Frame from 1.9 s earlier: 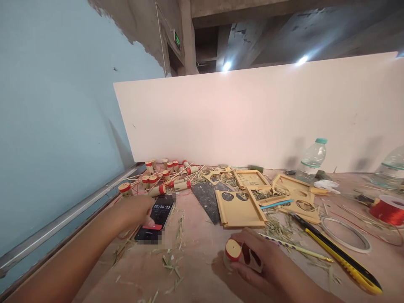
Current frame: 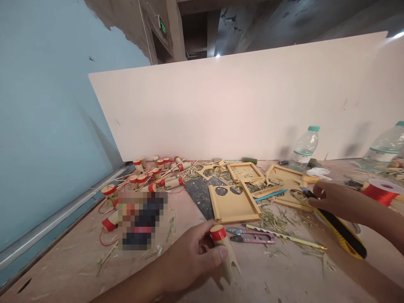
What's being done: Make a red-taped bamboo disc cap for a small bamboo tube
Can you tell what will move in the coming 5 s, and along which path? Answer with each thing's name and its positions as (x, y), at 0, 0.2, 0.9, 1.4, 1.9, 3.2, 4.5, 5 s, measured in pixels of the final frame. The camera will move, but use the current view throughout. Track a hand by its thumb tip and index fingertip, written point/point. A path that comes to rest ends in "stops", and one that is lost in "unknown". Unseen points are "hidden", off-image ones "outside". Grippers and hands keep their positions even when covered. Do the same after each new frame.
bamboo tube with red-taped cap: (223, 247) (222, 243) (195, 210) (193, 209) stops
yellow and black utility knife: (336, 226) (343, 224) (347, 225) (351, 230) (350, 229) hidden (355, 223) (355, 223)
flat bamboo strip: (268, 190) (268, 190) (268, 190) (268, 190) (268, 190) (273, 189) (229, 273) (225, 271)
yellow patterned pencil: (286, 237) (286, 237) (286, 237) (286, 237) (286, 237) (286, 237) (270, 232) (284, 233)
left hand: (231, 250)/(226, 245) (231, 243)/(226, 234) (195, 212)/(199, 200) (197, 211)/(196, 198) (195, 211)/(196, 197) (192, 204)/(196, 187) outside outside/(240, 297)
right hand: (305, 191)/(310, 193) (314, 194)/(321, 200) (317, 199)/(319, 194) (310, 197)/(311, 190) (313, 199)/(314, 193) (275, 185)/(274, 191) (278, 223)/(276, 235) (289, 236)/(285, 239)

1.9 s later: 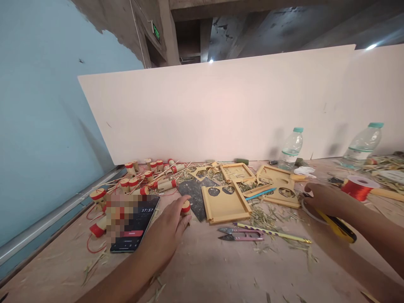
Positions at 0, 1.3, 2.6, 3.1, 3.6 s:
flat bamboo strip: (259, 189) (263, 188) (220, 273) (216, 271) (220, 276)
yellow patterned pencil: (275, 233) (275, 233) (259, 230) (272, 230) (292, 242)
left hand: (187, 213)/(189, 199) (184, 206)/(188, 188) outside (227, 302)/(231, 295) outside/(228, 300)
right hand: (301, 197)/(302, 191) (263, 184)/(264, 190) (268, 221)/(266, 233) (278, 233)/(274, 236) unknown

